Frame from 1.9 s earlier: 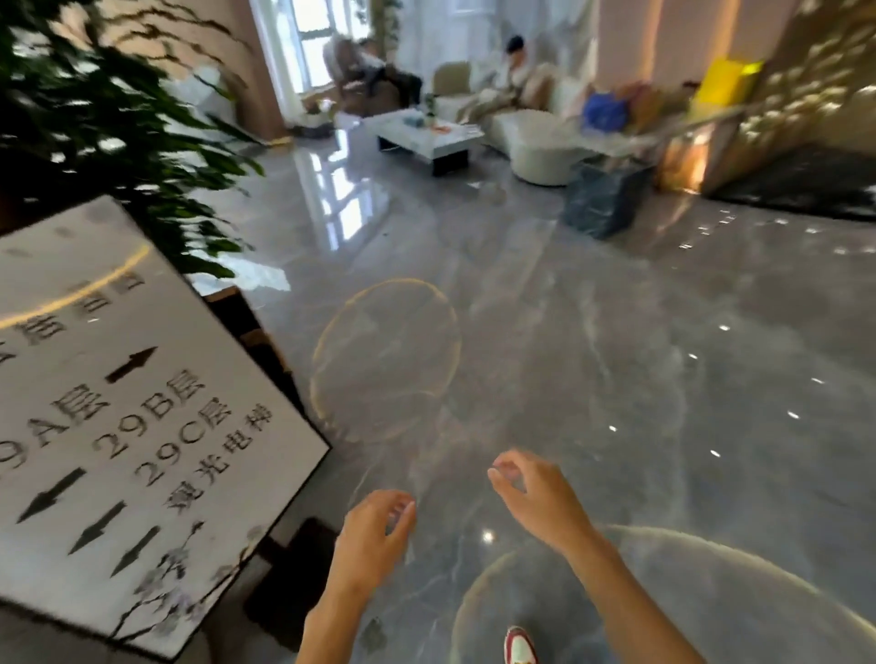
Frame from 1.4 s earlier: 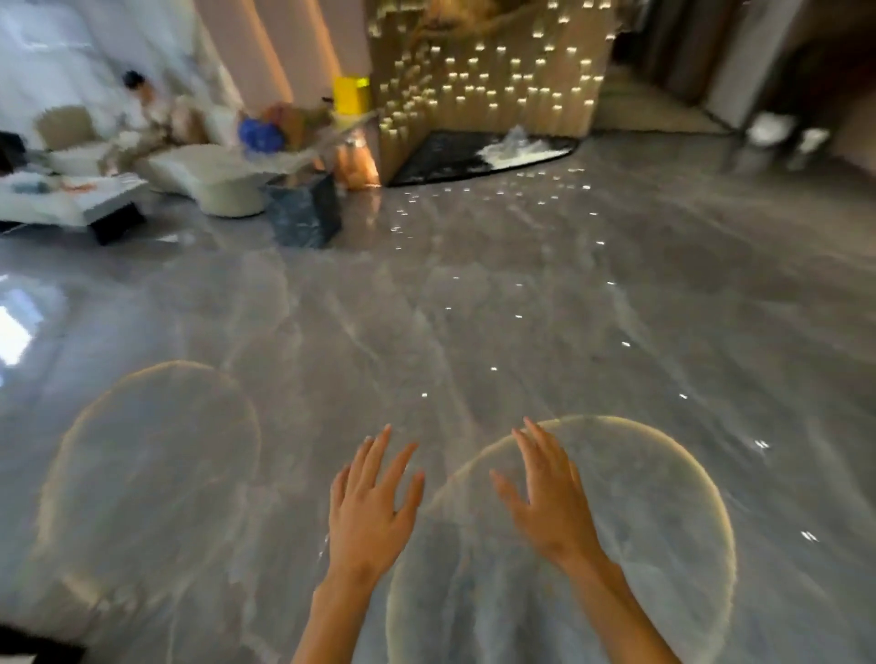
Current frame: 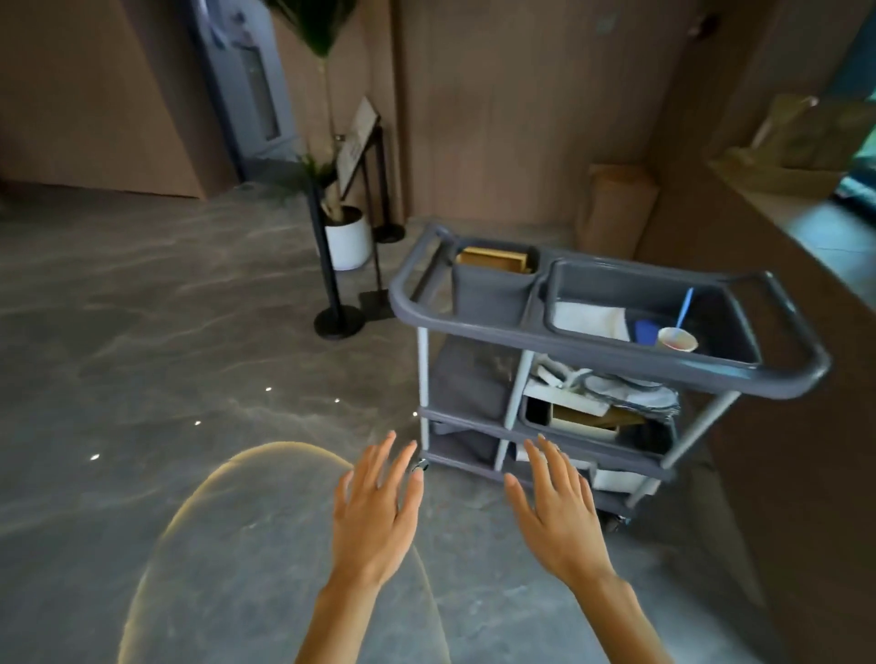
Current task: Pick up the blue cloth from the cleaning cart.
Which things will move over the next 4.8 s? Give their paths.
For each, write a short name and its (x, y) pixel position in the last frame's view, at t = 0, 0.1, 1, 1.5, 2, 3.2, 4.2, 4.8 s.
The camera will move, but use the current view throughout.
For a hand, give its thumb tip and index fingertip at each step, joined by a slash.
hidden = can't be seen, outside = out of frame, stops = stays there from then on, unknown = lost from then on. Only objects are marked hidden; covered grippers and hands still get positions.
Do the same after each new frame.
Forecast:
blue cleaning cloth: (646, 331) (646, 331) (646, 331) (646, 331) (646, 331) (646, 331) (663, 334) (664, 335)
left hand: (414, 474)/(413, 443) (424, 446)/(426, 418) (609, 309)/(608, 305) (641, 292)/(643, 288) (643, 299)/(643, 296) (655, 334)/(649, 328) stops
right hand: (514, 479)/(532, 440) (520, 454)/(540, 421) (680, 335)/(699, 328) (705, 313)/(721, 307) (719, 325)/(716, 316) (681, 354)/(677, 345) (680, 338)/(679, 336) (686, 343)/(683, 342)

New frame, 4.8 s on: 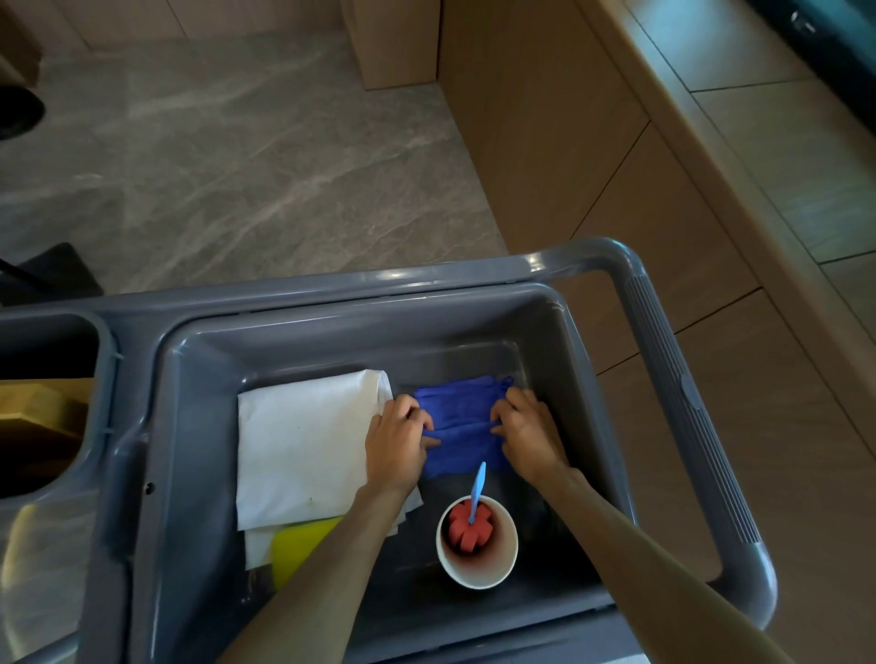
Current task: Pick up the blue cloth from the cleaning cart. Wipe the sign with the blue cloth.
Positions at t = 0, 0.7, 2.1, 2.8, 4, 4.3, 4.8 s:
blue cleaning cloth: (463, 426) (461, 432) (447, 316) (85, 436) hidden hidden hidden
left hand: (435, 427)/(429, 422) (431, 420)/(427, 410) (359, 294)/(345, 282) outside unknown
right hand: (503, 428)/(497, 428) (505, 435)/(493, 410) (506, 287)/(518, 282) (176, 336)/(181, 332) unknown

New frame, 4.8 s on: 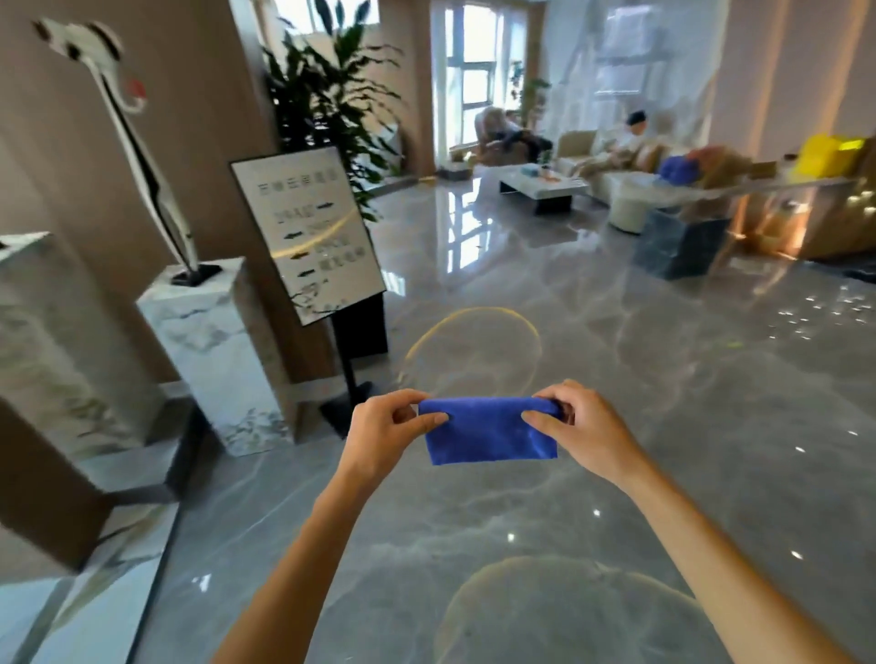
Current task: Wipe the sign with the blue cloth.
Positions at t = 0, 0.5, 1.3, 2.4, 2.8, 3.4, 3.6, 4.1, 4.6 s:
blue cleaning cloth: (490, 430) (346, 346) (355, 260) (330, 215) (326, 209) (335, 211) (336, 210) (330, 209) (324, 204)
left hand: (442, 416)/(434, 410) (308, 338)/(304, 336) (330, 256)/(326, 256) (311, 214)/(309, 210) (308, 208)/(307, 204) (322, 211)/(320, 207) (321, 211)/(320, 205) (315, 209)/(312, 205) (297, 212)/(296, 205)
right hand: (529, 420)/(530, 416) (375, 333)/(375, 332) (373, 250)/(372, 250) (341, 208)/(341, 206) (336, 204)/(334, 198) (339, 200)/(347, 208) (340, 201)/(337, 208) (331, 198)/(327, 203) (324, 190)/(322, 196)

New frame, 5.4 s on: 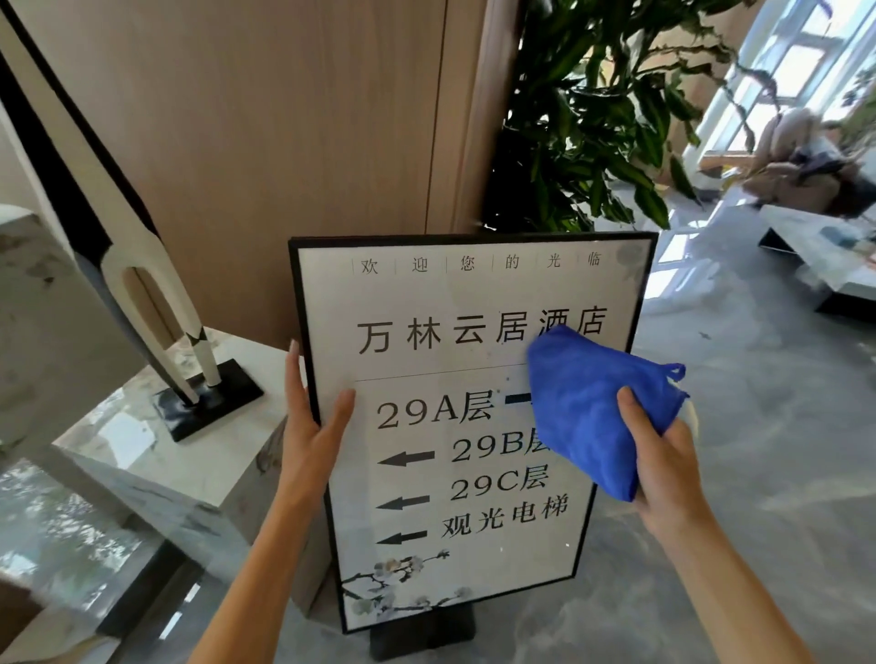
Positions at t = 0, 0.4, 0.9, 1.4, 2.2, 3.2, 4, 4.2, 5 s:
blue cleaning cloth: (600, 407) (621, 370) (558, 354) (614, 351) (552, 344) (501, 346) (571, 334) (532, 334) (486, 291)
left hand: (352, 392)/(297, 343) (340, 379)/(333, 366) (337, 381)/(337, 369) (339, 381)/(338, 371) (339, 387)/(338, 375) (339, 381)/(340, 372) (335, 382)/(337, 373) (333, 380)/(337, 367) (339, 381)/(345, 376)
right hand: (625, 386)/(613, 377) (636, 365)/(620, 355) (558, 358)/(547, 353) (621, 347)/(621, 348) (526, 342)/(556, 336) (478, 337)/(487, 353) (562, 312)/(562, 327) (508, 317)/(514, 333) (464, 268)/(473, 288)

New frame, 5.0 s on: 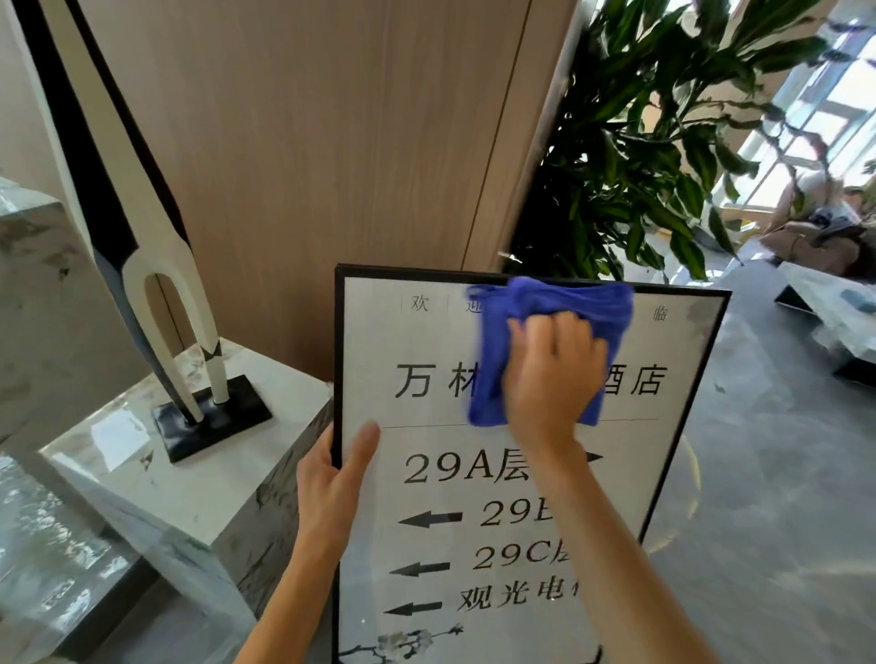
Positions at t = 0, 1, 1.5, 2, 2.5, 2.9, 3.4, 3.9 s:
blue cleaning cloth: (547, 342) (442, 440) (520, 445) (644, 446) (528, 488) (429, 517) (615, 520) (415, 602)
left hand: (370, 427)/(374, 419) (349, 432)/(360, 457) (349, 423)/(373, 439) (337, 423)/(373, 448) (349, 423)/(367, 446) (354, 430)/(373, 438) (345, 416)/(366, 451) (347, 420)/(365, 466)
right hand: (526, 315)/(531, 336) (387, 445)/(402, 455) (499, 437)/(513, 444) (619, 435)/(644, 440) (498, 483)/(505, 497) (403, 521)/(414, 534) (602, 514)/(605, 518) (378, 620)/(388, 618)

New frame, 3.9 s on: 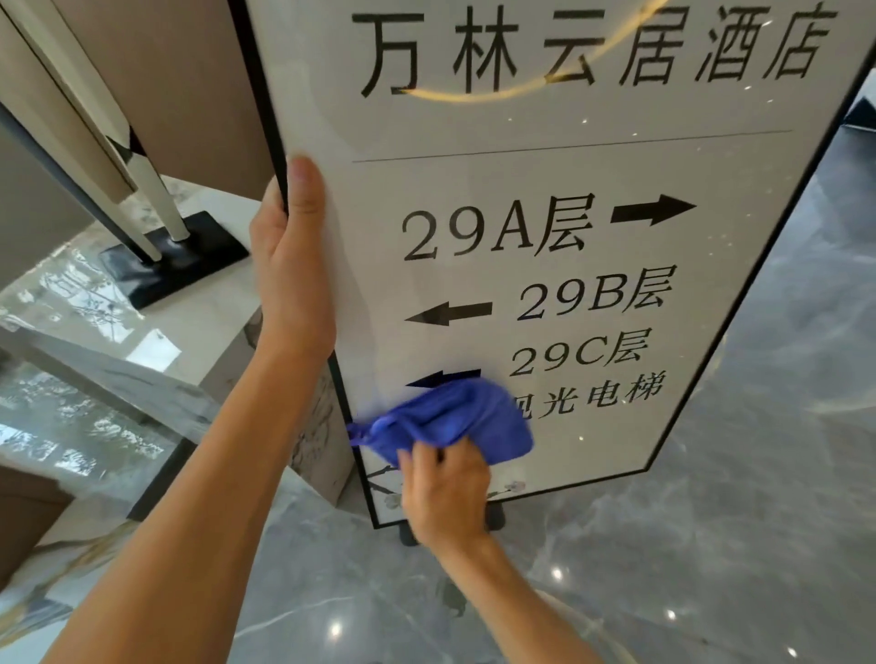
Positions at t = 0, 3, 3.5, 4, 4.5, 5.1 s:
blue cleaning cloth: (445, 420) (532, 308) (546, 265) (569, 242) (662, 123) (604, 220)
left hand: (302, 151)/(339, 211) (315, 164)/(350, 192) (303, 150)/(340, 157) (303, 156)/(341, 167) (295, 139)/(336, 161) (307, 153)/(333, 144)
right hand: (404, 440)/(416, 438) (516, 291)/(521, 293) (527, 251)/(547, 243) (557, 221)/(572, 219) (649, 102)/(668, 95) (594, 206)/(609, 194)

